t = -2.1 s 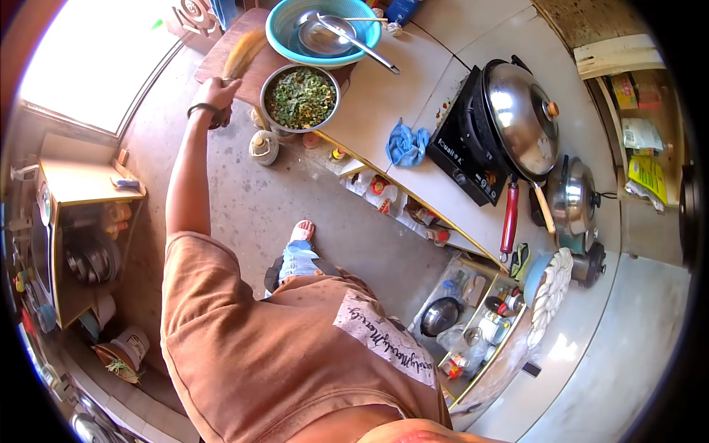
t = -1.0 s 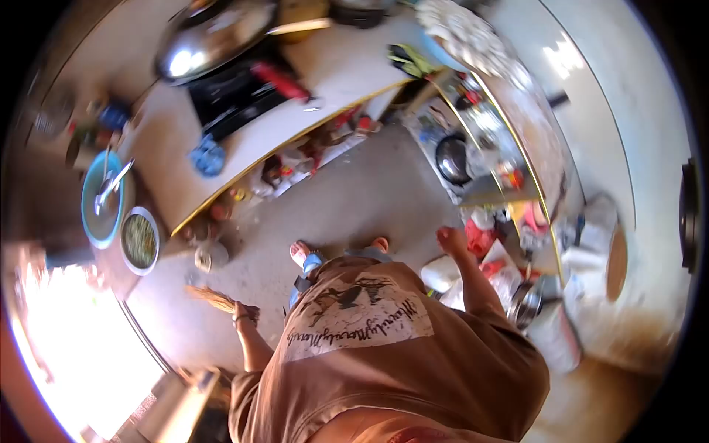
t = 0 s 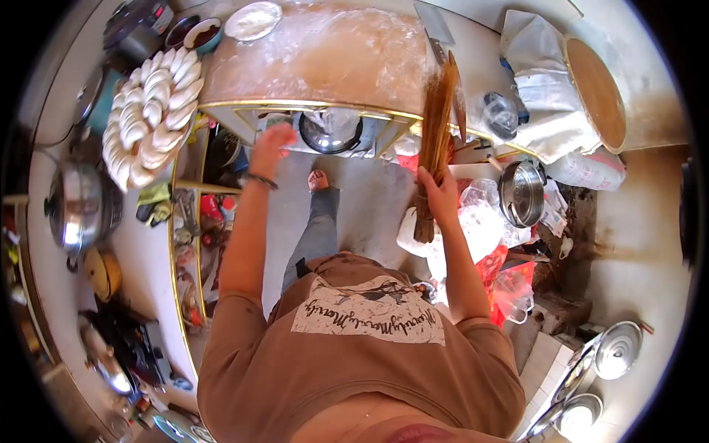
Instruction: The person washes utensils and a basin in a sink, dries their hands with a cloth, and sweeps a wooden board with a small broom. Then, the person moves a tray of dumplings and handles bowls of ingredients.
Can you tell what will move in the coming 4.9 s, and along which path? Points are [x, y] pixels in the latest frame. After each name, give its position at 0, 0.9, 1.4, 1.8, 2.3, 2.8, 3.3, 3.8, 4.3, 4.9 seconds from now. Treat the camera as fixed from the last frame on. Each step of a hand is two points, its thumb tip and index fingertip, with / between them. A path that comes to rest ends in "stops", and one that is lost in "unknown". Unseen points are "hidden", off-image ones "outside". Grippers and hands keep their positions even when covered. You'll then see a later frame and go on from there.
small straw broom: [435, 144] [406, 26] [386, 25] [358, 23] [323, 19] [291, 17] [280, 20] [314, 9] [312, 9] [314, 36]
white plate of flour: [253, 21] [257, 13] [253, 17] [265, 80] [256, 139] [258, 140] [265, 135] [267, 137] [267, 136] [274, 135]
left hand: [283, 130]/[289, 129] [248, 41]/[253, 43] [244, 50]/[246, 54] [262, 133]/[259, 134] [267, 185]/[266, 188] [269, 179]/[268, 183] [273, 170]/[271, 176] stops
right hand: [421, 168]/[425, 163] [406, 39]/[412, 29] [386, 33]/[389, 22] [360, 28]/[358, 19] [327, 22]/[322, 14] [296, 21]/[291, 13] [287, 26]/[277, 21] [323, 13]/[324, 6] [311, 12]/[314, 7] [322, 37]/[310, 32]

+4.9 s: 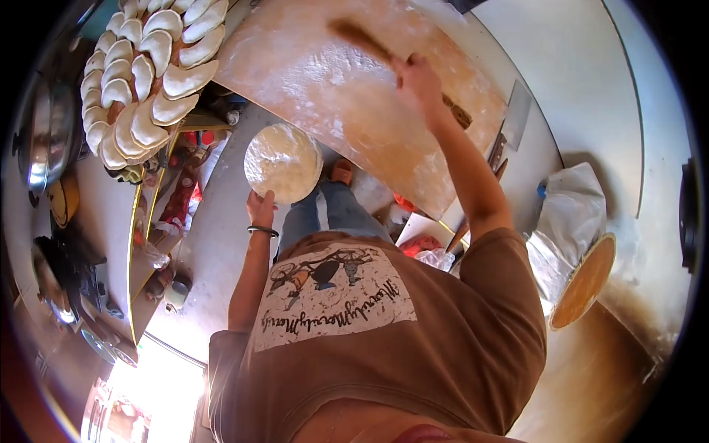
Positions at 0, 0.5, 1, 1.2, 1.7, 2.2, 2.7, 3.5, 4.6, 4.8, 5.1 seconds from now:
small straw broom: [397, 66] [408, 116] [472, 161] [459, 182] [378, 180] [383, 150] [375, 90] [345, 117] [356, 162] [405, 161] [334, 172]
white plate of flour: [282, 163] [288, 163] [294, 164] [297, 165] [297, 166] [286, 158] [278, 156] [288, 161] [294, 164] stops
left hand: [270, 190]/[267, 187] [271, 187]/[268, 181] [272, 181]/[270, 174] [272, 179]/[271, 173] [272, 179]/[270, 173] [267, 175]/[265, 169] [267, 177]/[263, 173] [277, 179]/[274, 177] [283, 181]/[280, 180] stops
right hand: [405, 75]/[396, 58] [425, 134]/[430, 115] [461, 172]/[474, 160] [452, 192]/[465, 180] [379, 195]/[401, 182] [382, 156]/[399, 141] [373, 100]/[377, 76] [359, 116]/[338, 104] [371, 171]/[365, 149] [397, 178]/[404, 157] [341, 189]/[344, 165]

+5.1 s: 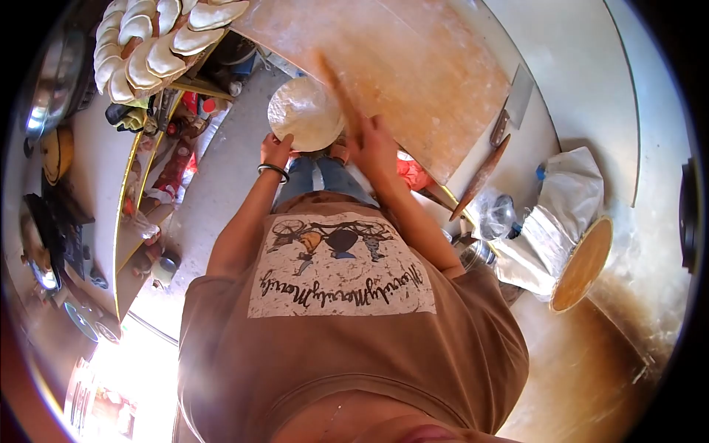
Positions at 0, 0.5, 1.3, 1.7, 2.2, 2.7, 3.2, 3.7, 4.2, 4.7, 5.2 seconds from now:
small straw broom: [351, 116] [377, 101] [482, 135] [471, 138] stops
white plate of flour: [306, 114] [283, 113] [296, 100] [388, 77] [402, 83] [298, 47] stops
round tray of dumplings: [162, 31] [162, 31] [162, 31] [162, 31] [162, 31] [162, 31] [174, 7] [177, 3] outside outside outside
left hand: [291, 135]/[287, 135] [269, 138]/[266, 139] [281, 136]/[279, 135] [370, 97]/[365, 97] [370, 100]/[366, 99] [97, 119]/[115, 105] [73, 76]/[106, 51] [68, 77]/[100, 57] [81, 47]/[111, 17] outside outside
right hand: [358, 133]/[362, 109] [375, 121]/[380, 97] [479, 130]/[490, 120] [477, 130]/[483, 126] [492, 123]/[500, 118] outside outside outside outside outside outside

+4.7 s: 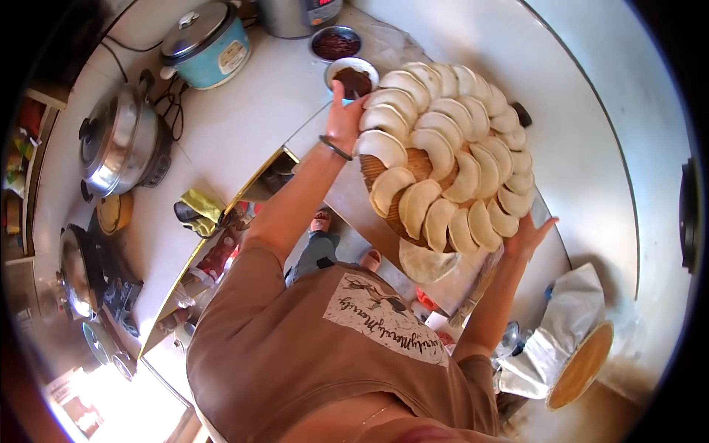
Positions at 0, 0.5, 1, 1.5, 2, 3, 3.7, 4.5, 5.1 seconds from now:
white plate of flour: [429, 259] [429, 259] [429, 259] [429, 259] [429, 259] [429, 259] [429, 259] [475, 284] [444, 281]
round tray of dumplings: [446, 157] [439, 154] [446, 160] [451, 165] [460, 178] [190, 253] [192, 239] [189, 241] [196, 240]
left hand: [333, 81]/[390, 94] [361, 72]/[396, 96] [359, 121]/[366, 125] [357, 121]/[388, 122] [342, 145]/[389, 135] [141, 311]/[153, 286] [149, 288]/[157, 275] [152, 283]/[159, 271] [150, 294]/[156, 283]
right hand: [557, 219]/[518, 191] [539, 210]/[502, 189] [542, 217]/[510, 199] [548, 198]/[515, 186] [563, 208]/[528, 191] [226, 181]/[226, 197] [412, 297]/[406, 291] [472, 307]/[465, 307] [457, 293]/[432, 297]

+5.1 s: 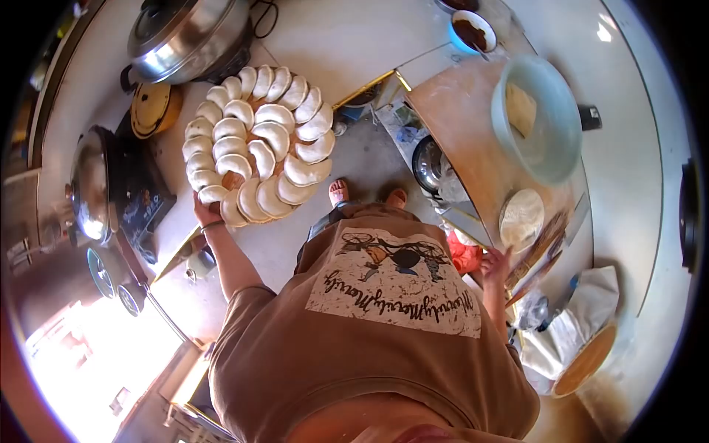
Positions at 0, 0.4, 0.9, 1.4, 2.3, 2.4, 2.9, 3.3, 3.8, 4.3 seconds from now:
round tray of dumplings: [258, 144] [263, 144] [260, 145] [295, 112] [518, 110] [519, 115] [533, 116] stops
small blue bowl of dark paste with spoon: [472, 33] [472, 33] [472, 33] [472, 33] [472, 33] [472, 33] [472, 33] [446, 22] [371, 36] [387, 67]
steel bowl of red beans: [459, 3] [459, 3] [459, 3] [459, 3] [459, 3] [459, 3] [459, 3] [459, 3] [459, 3] outside
left hand: [194, 191]/[203, 181] [186, 202]/[202, 187] [176, 214]/[200, 191] [169, 167]/[202, 147] outside/[483, 32] [485, 9]/[474, 31] [302, 62]/[301, 59] [264, 59]/[266, 57] outside outside
right hand: [511, 244]/[487, 245] [354, 84]/[342, 98] [318, 74]/[318, 92] [429, 66]/[408, 85] [588, 189]/[565, 174] [588, 189]/[569, 178] [489, 60]/[480, 56] [436, 29]/[428, 33] [381, 59]/[369, 64] [396, 93]/[388, 97]

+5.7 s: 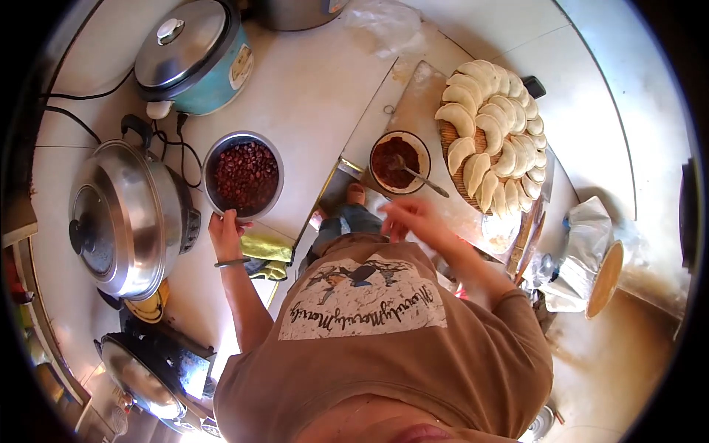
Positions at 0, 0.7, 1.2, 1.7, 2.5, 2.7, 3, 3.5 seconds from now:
steel bowl of red beans: [243, 175] [240, 205] [239, 201] [229, 253] [310, 342] [362, 350] [407, 374] [438, 392]
clear plastic bag: [382, 28] [377, 23] [385, 5] [333, 36] [380, 288] [404, 336] [411, 363] [427, 369]
left hand: [231, 209]/[233, 209] [237, 240]/[236, 237] [236, 236]/[235, 231] [230, 284]/[227, 275] [290, 359]/[292, 349] [338, 366]/[337, 354] [389, 388]/[387, 378] [422, 401]/[421, 396]
right hand: [391, 197]/[383, 205] [395, 30]/[401, 25] [409, 11]/[406, 5] [358, 40]/[349, 31] [375, 306]/[375, 299] [392, 349]/[396, 343] [403, 370]/[404, 366] [427, 371]/[425, 368]

